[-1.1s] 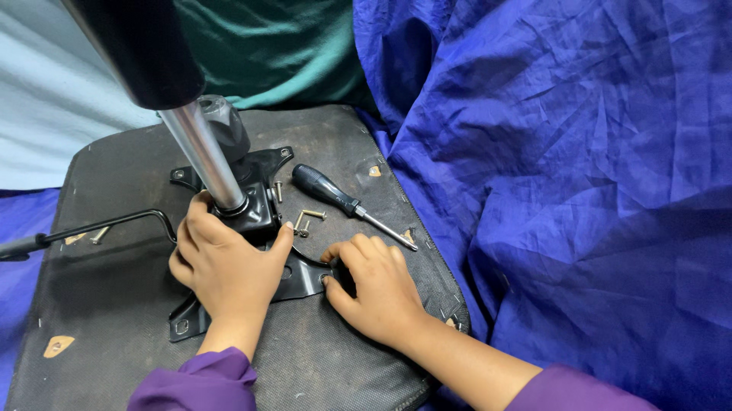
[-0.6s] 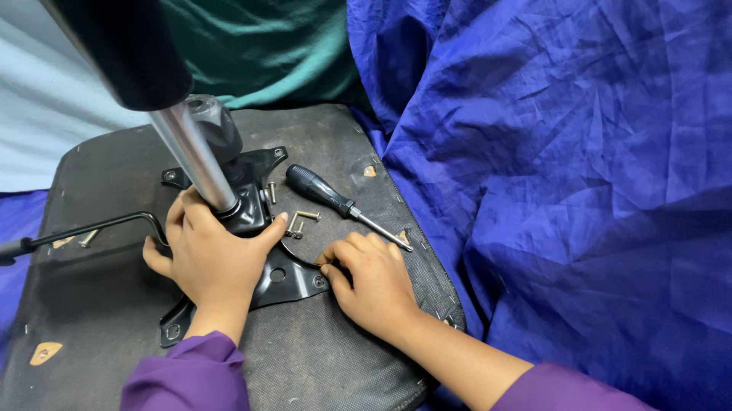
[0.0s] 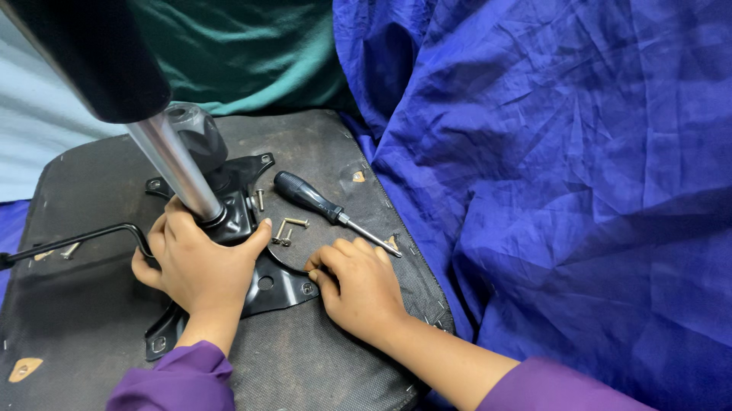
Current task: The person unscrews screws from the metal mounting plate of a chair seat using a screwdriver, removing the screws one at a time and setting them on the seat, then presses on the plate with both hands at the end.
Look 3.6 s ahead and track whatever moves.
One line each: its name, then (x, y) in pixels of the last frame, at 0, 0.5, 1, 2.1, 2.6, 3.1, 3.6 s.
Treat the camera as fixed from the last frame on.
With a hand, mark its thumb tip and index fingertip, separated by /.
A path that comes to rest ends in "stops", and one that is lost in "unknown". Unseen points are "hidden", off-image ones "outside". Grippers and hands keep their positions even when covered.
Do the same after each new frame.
left hand: (267, 225)/(189, 200) (268, 224)/(187, 203) (269, 229)/(186, 207) (278, 246)/(219, 191) (294, 258)/(285, 211) (293, 259)/(275, 204) (295, 255)/(273, 201)
right hand: (313, 275)/(313, 273) (313, 274)/(313, 273) (318, 272)/(310, 267) (312, 266)/(296, 252) (301, 264)/(290, 237) (301, 258)/(293, 209) (302, 255)/(299, 201)

